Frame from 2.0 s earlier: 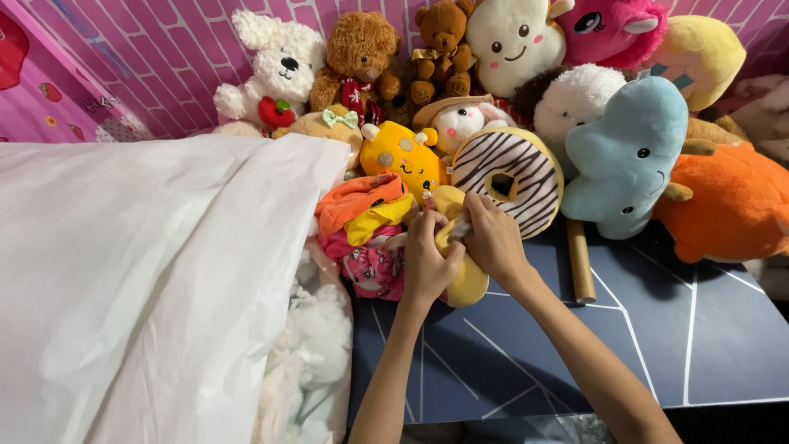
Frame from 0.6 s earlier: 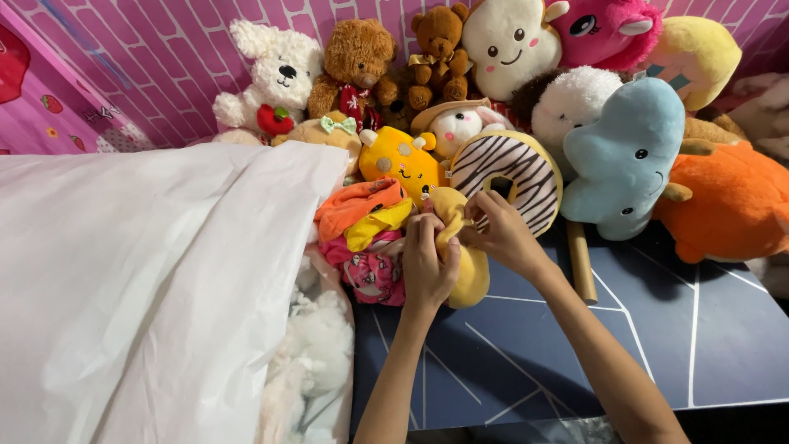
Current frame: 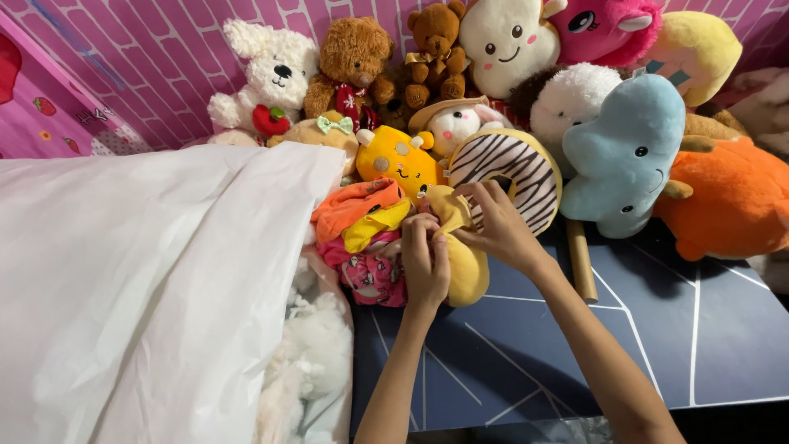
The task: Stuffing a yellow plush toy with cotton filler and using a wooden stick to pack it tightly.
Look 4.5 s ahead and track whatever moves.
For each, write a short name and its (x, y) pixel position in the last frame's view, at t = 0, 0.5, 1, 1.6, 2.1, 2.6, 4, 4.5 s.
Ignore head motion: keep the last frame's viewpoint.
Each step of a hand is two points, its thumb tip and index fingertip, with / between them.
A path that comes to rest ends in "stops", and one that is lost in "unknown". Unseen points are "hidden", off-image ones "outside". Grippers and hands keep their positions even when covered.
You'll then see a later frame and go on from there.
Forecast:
wooden stick: (581, 261) (581, 261) (581, 261) (581, 261) (581, 261) (581, 261) (600, 261) (527, 245)
left hand: (439, 234)/(438, 234) (438, 232)/(439, 236) (447, 236)/(450, 241) (442, 234)/(444, 241) (437, 232)/(440, 237) (435, 231)/(438, 235) (441, 233)/(447, 218) (443, 231)/(454, 216)
right hand: (450, 232)/(456, 194) (460, 229)/(454, 204) (481, 224)/(469, 204) (476, 217)/(463, 206) (466, 224)/(464, 203) (467, 229)/(462, 203) (577, 261)/(593, 268) (543, 243)/(548, 265)

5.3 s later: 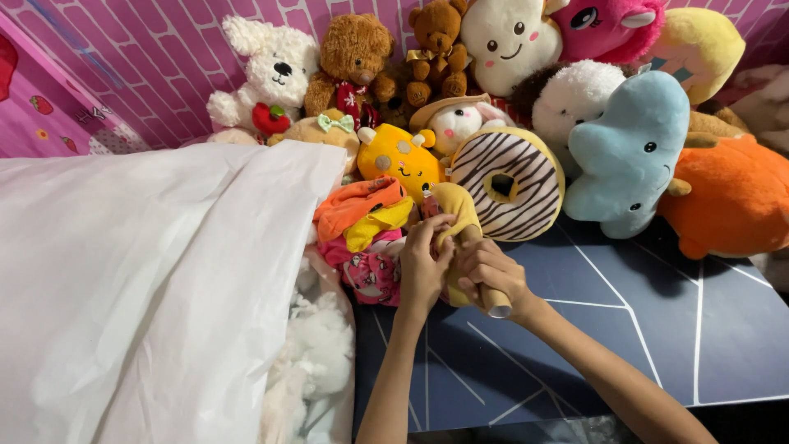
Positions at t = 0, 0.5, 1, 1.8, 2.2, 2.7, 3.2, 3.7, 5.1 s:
wooden stick: (483, 271) (494, 277) (480, 262) (482, 259) (486, 253) (479, 275) (491, 268) (484, 260) (569, 262)
left hand: (449, 238)/(452, 214) (437, 228)/(436, 227) (442, 230)/(439, 238) (434, 228)/(433, 234) (438, 227)/(438, 234) (436, 232)/(437, 235) (440, 226)/(437, 232) (433, 224)/(434, 234) (440, 231)/(436, 214)
right hand: (456, 277)/(471, 287) (490, 300)/(484, 282) (467, 256)/(462, 245) (467, 262)/(461, 248) (469, 251)/(464, 237) (466, 279)/(464, 269) (475, 268)/(472, 259) (468, 260)/(463, 246) (555, 273)/(557, 261)

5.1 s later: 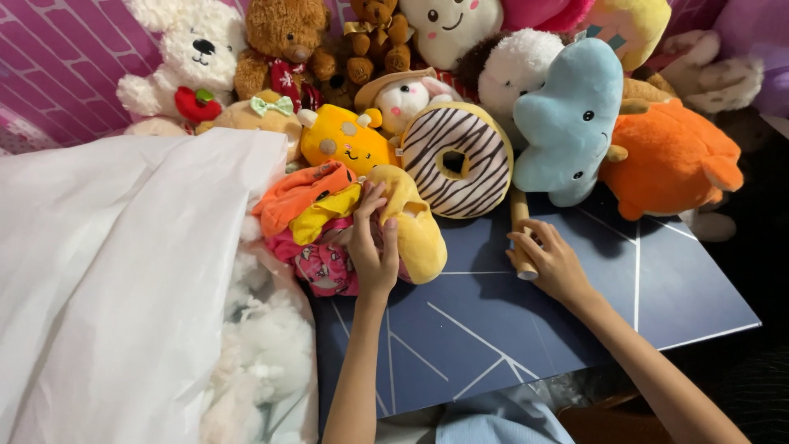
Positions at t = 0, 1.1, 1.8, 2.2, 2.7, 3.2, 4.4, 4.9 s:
wooden stick: (523, 234) (507, 225) stops
left hand: (390, 216)/(385, 199) (382, 221)/(377, 193) (377, 273)/(364, 233) (319, 406)/(293, 373) (275, 386)/(255, 364) (289, 357)/(244, 354) (246, 385)/(226, 396) (243, 302)/(222, 283)
right hand: (510, 247)/(510, 235) (540, 234)/(510, 220) (537, 241)/(510, 227) (408, 343)/(387, 342) (275, 361)/(269, 333) (293, 336)/(267, 311) (232, 292)/(229, 231) (222, 263)/(216, 226)

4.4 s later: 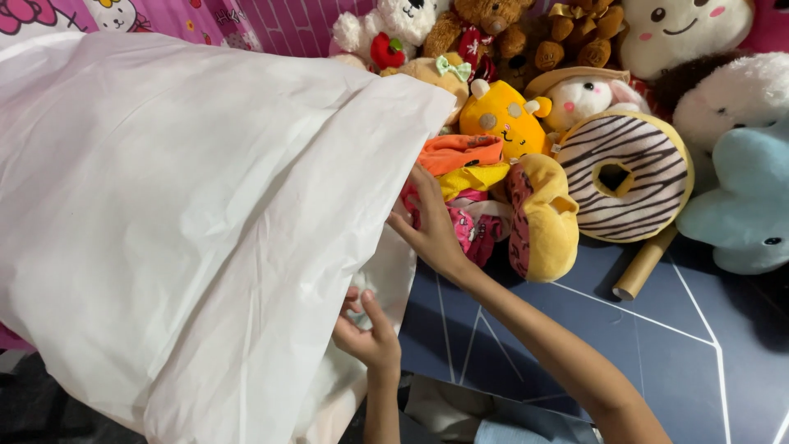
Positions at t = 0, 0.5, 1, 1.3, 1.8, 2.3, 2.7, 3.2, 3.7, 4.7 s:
tuft of white cotton filler: hidden hidden (446, 179) (548, 188) (568, 215) (564, 212) (562, 208) hidden hidden hidden
left hand: (365, 291)/(348, 292) (386, 224)/(371, 203) (396, 221)/(382, 207) (475, 230)/(469, 203) (551, 211)/(543, 197) (546, 209)/(544, 193) (544, 210)/(536, 186) (545, 221)/(544, 188) (548, 219)/(541, 186) (533, 199)/(543, 188)
right hand: (384, 211)/(401, 159) (380, 185)/(387, 153) (450, 191)/(448, 168) (572, 206)/(551, 156) (566, 237)/(563, 199) (559, 224)/(567, 203) (563, 213)/(566, 195) (569, 213)/(570, 197) (561, 223)/(566, 208) (596, 215)/(592, 197)

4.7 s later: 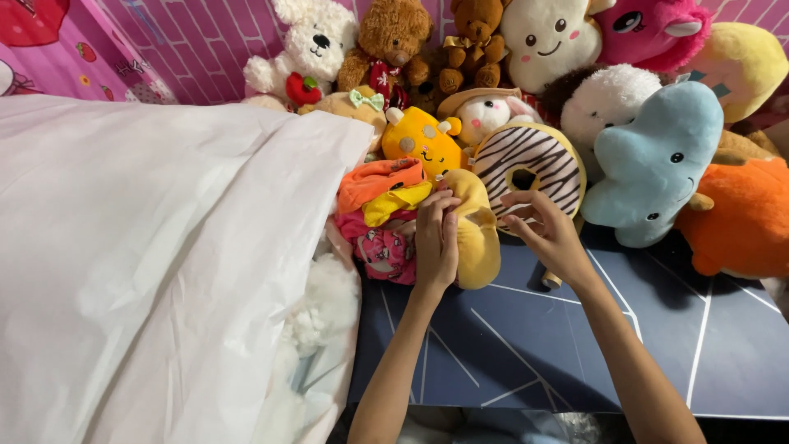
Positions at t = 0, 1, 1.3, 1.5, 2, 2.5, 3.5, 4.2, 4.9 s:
tuft of white cotton filler: hidden hidden hidden hidden hidden (347, 226) (501, 207) (480, 221) (490, 217)
left hand: (449, 211)/(458, 199) (289, 309)/(283, 286) (309, 329)/(301, 296) (300, 312)/(297, 273) (302, 247)/(299, 225) (322, 228)/(316, 208) (454, 223)/(451, 207) (464, 210)/(464, 207) (462, 208)/(463, 198)
right hand: (506, 216)/(501, 200) (323, 309)/(313, 281) (341, 291)/(328, 272) (335, 262)/(329, 221) (307, 224)/(314, 191) (341, 236)/(344, 228) (513, 212)/(489, 195) (477, 225)/(477, 213) (479, 230)/(476, 198)

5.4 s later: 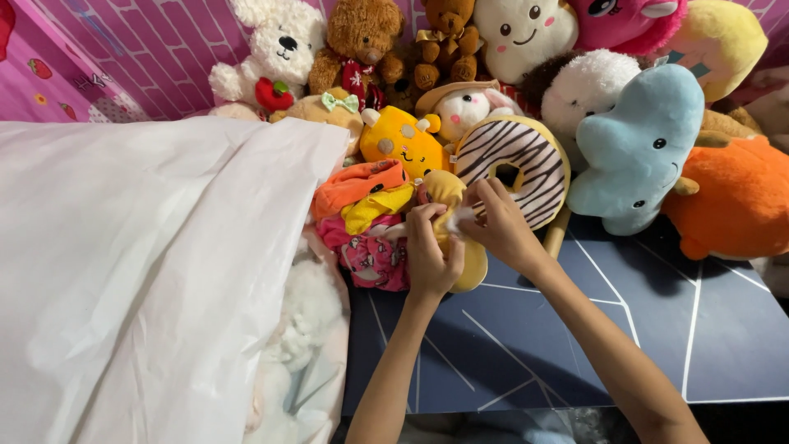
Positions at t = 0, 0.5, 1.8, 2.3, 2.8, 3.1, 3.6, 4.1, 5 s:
left hand: (451, 237)/(445, 209) (453, 241)/(438, 204) (453, 234)/(442, 183) (441, 227)/(443, 183) (464, 229)/(441, 202) (458, 222)/(445, 215) (441, 216)/(442, 214) (428, 224)/(435, 221) (443, 217)/(443, 213)
right hand: (460, 222)/(467, 203) (457, 221)/(461, 204) (450, 220)/(465, 209) (451, 225)/(467, 214) (462, 217)/(478, 214) (463, 223)/(480, 219) (461, 219)/(468, 208) (449, 222)/(455, 221) (461, 217)/(462, 217)

